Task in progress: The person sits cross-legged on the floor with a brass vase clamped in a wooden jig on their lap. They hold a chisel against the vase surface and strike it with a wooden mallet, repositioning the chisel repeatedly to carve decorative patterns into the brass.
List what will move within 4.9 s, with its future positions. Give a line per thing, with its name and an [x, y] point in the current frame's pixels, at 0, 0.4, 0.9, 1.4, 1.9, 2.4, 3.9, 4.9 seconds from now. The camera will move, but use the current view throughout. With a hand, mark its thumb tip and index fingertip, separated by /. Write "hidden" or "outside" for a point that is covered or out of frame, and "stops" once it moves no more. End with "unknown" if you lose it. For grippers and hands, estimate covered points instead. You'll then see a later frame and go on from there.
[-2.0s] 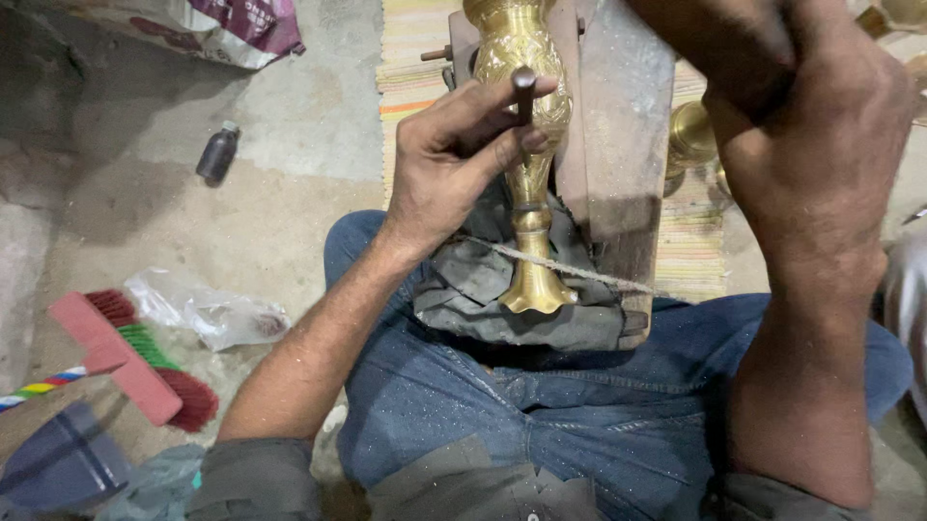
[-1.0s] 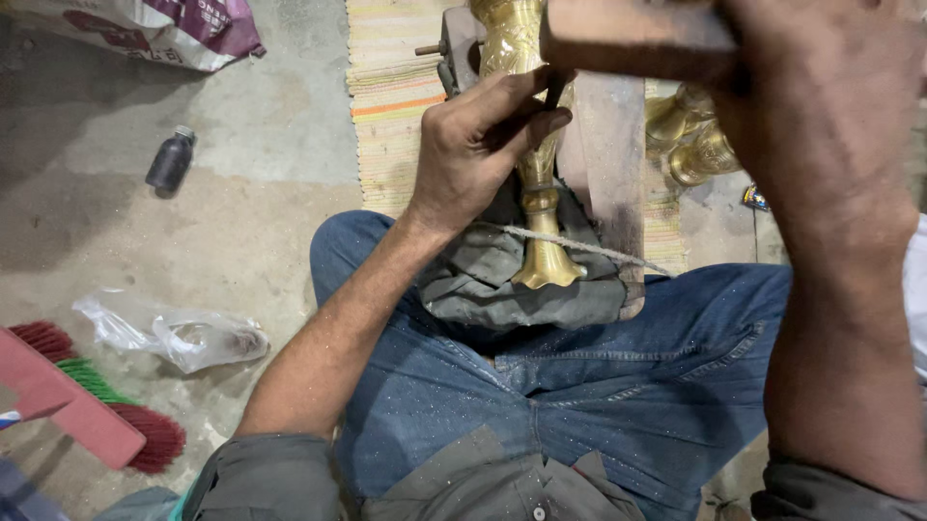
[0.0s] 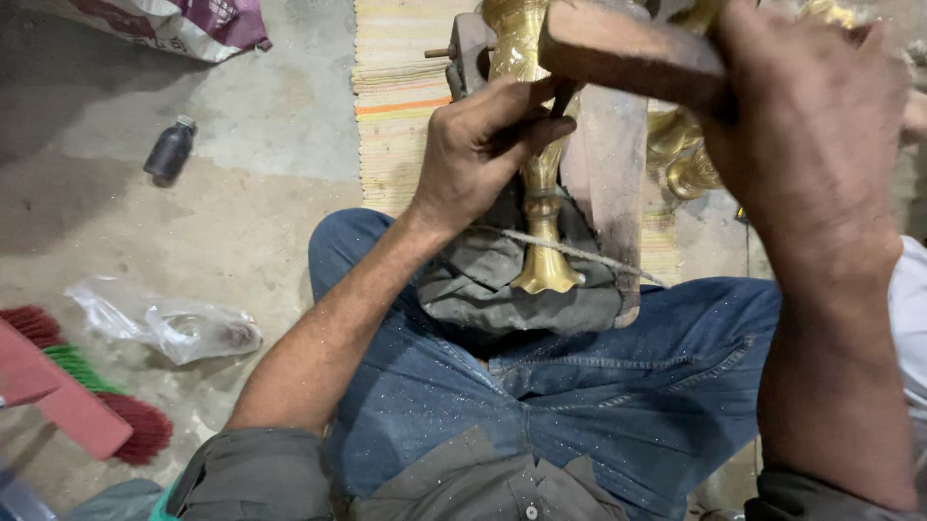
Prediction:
dark steel chisel: [561, 101] [564, 95] [560, 99] [560, 104] [469, 74] [560, 90] [567, 98] [566, 94]
wooden block mallet: [681, 69] [676, 36] [678, 64] [708, 42] [588, 40] [606, 60] [663, 76] [746, 65]
left hand: [560, 134]/[559, 89] [556, 132]/[563, 78] [557, 132]/[558, 85] [551, 140]/[556, 90] [492, 102]/[483, 57] [559, 125]/[556, 68] [558, 133]/[569, 80] [558, 134]/[569, 76]
right hand: [704, 82]/[737, 60] [718, 93]/[717, 62] [692, 84]/[718, 48] [686, 87]/[720, 51] [550, 115]/outside [571, 81]/outside [675, 95]/[699, 79] [687, 84]/[704, 57]

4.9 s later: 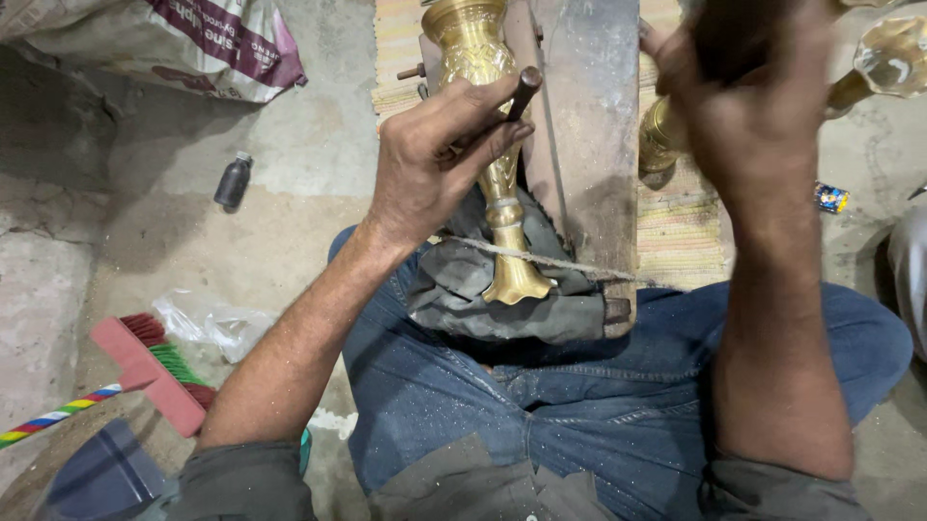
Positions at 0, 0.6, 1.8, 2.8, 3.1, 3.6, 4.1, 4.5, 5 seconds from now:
dark steel chisel: [521, 98] [522, 103] [506, 121] [509, 123] [511, 113] [514, 113] [514, 123] [519, 113] [519, 116]
wooden block mallet: [731, 36] [658, 52] [682, 51] [628, 90] [646, 48] [666, 56] [630, 89] [643, 66] [630, 72]
left hand: [521, 139]/[519, 81] [521, 142]/[518, 85] [509, 154]/[501, 107] [515, 151]/[507, 115] [516, 152]/[510, 105] [518, 152]/[509, 105] [519, 152]/[515, 116] [519, 150]/[515, 103] [516, 155]/[513, 107]
right hand: [667, 67]/[677, 35] [683, 78]/[683, 48] [634, 84]/[658, 69] [649, 100]/[658, 72] [655, 86]/[652, 55] [612, 85]/[643, 71] [649, 96]/[657, 75] [649, 95]/[631, 78] [641, 77]/[660, 63]

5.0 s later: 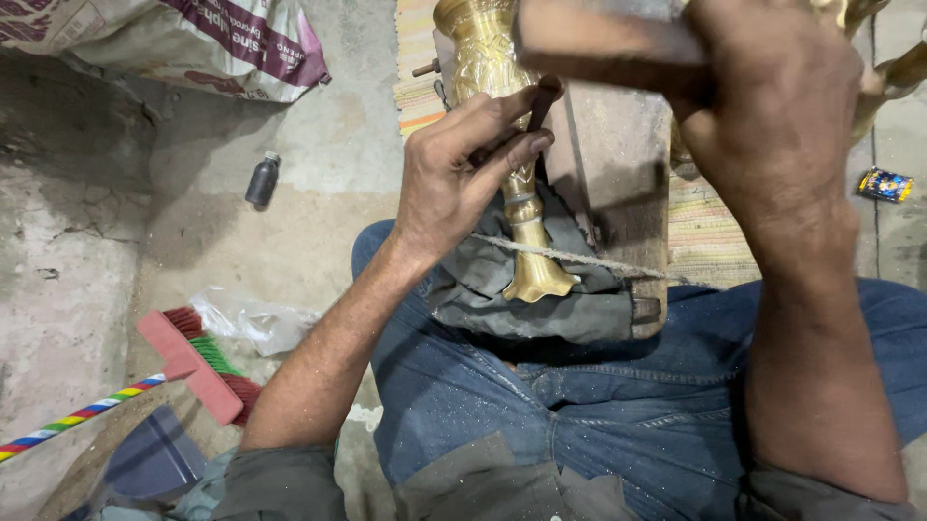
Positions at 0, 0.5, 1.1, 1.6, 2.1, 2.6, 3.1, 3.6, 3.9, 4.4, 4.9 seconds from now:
dark steel chisel: [540, 109] [541, 109] [541, 111] [542, 112] [538, 126] [522, 107] [524, 99] [525, 97] [524, 103] [527, 91] [528, 92]
wooden block mallet: [659, 58] [713, 37] [682, 36] [707, 48] [652, 64] [701, 79] [678, 92] [696, 38] [665, 54] [684, 45] [742, 52]
left hand: [537, 149]/[533, 100] [539, 147]/[537, 95] [539, 150]/[537, 94] [535, 149]/[532, 99] [536, 152]/[542, 108] [529, 128]/[537, 101] [530, 131]/[528, 84] [530, 130]/[526, 80] [531, 132]/[525, 86] [531, 131]/[527, 80] [531, 129]/[524, 77]
right hand: [671, 62]/[692, 47] [654, 59]/[685, 29] [690, 58]/[694, 45] [660, 74]/[679, 51] [672, 48]/[685, 28] [693, 99]/[725, 75] [690, 108]/[713, 81] [718, 77]/[714, 77] [727, 61]/[728, 45] [725, 71]/[719, 51] [675, 70]/[692, 63]

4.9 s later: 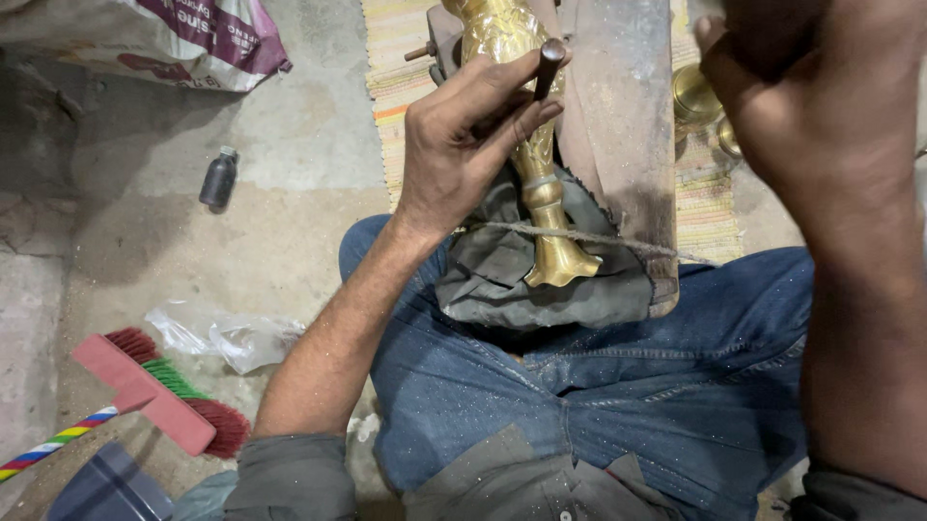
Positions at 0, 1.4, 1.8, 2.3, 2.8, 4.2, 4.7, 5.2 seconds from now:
dark steel chisel: [546, 74] [546, 86] [547, 87] [557, 85] [640, 269] [489, 127] [498, 127] [500, 125]
wooden block mallet: [768, 32] [683, 55] [691, 56] [744, 44] outside [581, 4] [623, 29] [652, 18]
engraved brass vase: [523, 119] [523, 119] [523, 119] [523, 119] [519, 108] [504, 124] stops
left hand: [547, 113]/[544, 58] [550, 117]/[549, 60] [548, 114]/[546, 62] [554, 125]/[550, 73] [640, 272]/[661, 238] [519, 140]/[493, 100] [521, 140]/[498, 120] [519, 141]/[493, 109]
right hand: [698, 51]/[718, 43] [711, 73]/[736, 39] [726, 84]/[741, 46] [712, 84]/[735, 55] [487, 63]/outside [560, 58]/outside [694, 21]/outside [693, 19]/[702, 13]

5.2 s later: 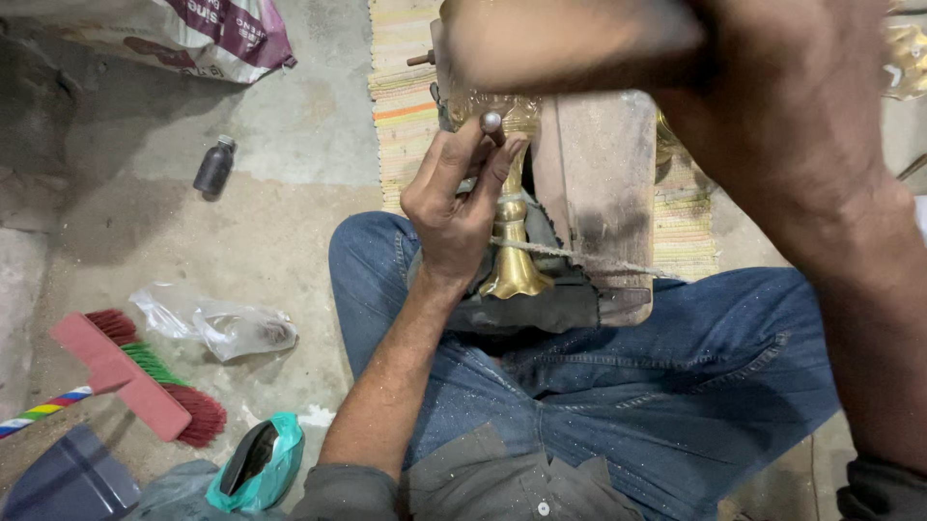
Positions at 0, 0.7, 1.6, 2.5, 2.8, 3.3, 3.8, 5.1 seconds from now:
dark steel chisel: [494, 132] [496, 126] [499, 123] [510, 130] stops
wooden block mallet: [637, 43] [624, 25] [604, 61] [557, 80] [537, 76] [550, 52] [519, 86] [510, 78]
left hand: [511, 149]/[488, 116] [512, 147]/[495, 110] [515, 147]/[496, 110] [525, 146]/[502, 107] [525, 147]/[504, 111] [525, 150]/[504, 112] [524, 149]/[505, 113] [528, 155]/[510, 116]
right hand: [674, 47]/[682, 43] [679, 63]/[689, 45] [643, 83]/[657, 24] [655, 80]/[671, 35] [664, 85]/[673, 24] [655, 86]/[679, 40] [641, 84]/[659, 14] [640, 68]/[653, 23]

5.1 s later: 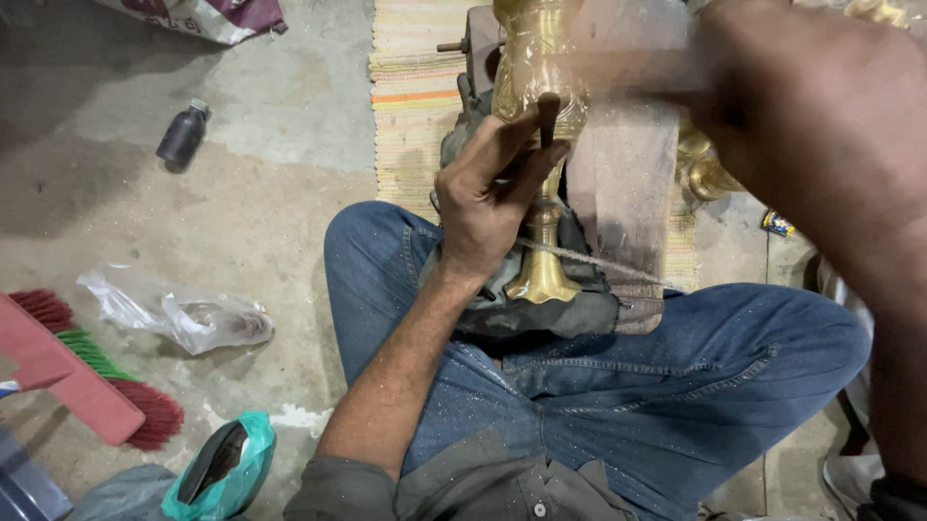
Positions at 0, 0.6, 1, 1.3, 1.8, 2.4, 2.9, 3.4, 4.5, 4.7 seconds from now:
dark steel chisel: [547, 123] [545, 124] [548, 123] [547, 123] [542, 135] [532, 135] [300, 166] [491, 246] [543, 215] [533, 212]
wooden block mallet: [674, 80] [703, 41] [685, 53] [684, 36] [680, 83] [679, 80] [768, 249] [604, 446] stops
engraved brass vase: [540, 129] [540, 129] [540, 129] [540, 129] [540, 129] [540, 129] [540, 129] [540, 129] [602, 140] [607, 136]
left hand: [561, 158]/[548, 116] [558, 158]/[546, 115] [562, 159]/[554, 124] [560, 158]/[553, 114] [557, 162]/[549, 120] [545, 169]/[543, 123] [330, 171]/[307, 144] [510, 240]/[518, 218] [551, 224]/[565, 200] [545, 222]/[563, 201]
right hand: [697, 83]/[720, 41] [692, 93]/[729, 60] [707, 98]/[733, 54] [693, 87]/[724, 34] [700, 97]/[726, 62] [684, 100]/[712, 51] [716, 310]/[728, 248] [658, 244]/[671, 182] outside/[640, 8] outside/[639, 3]

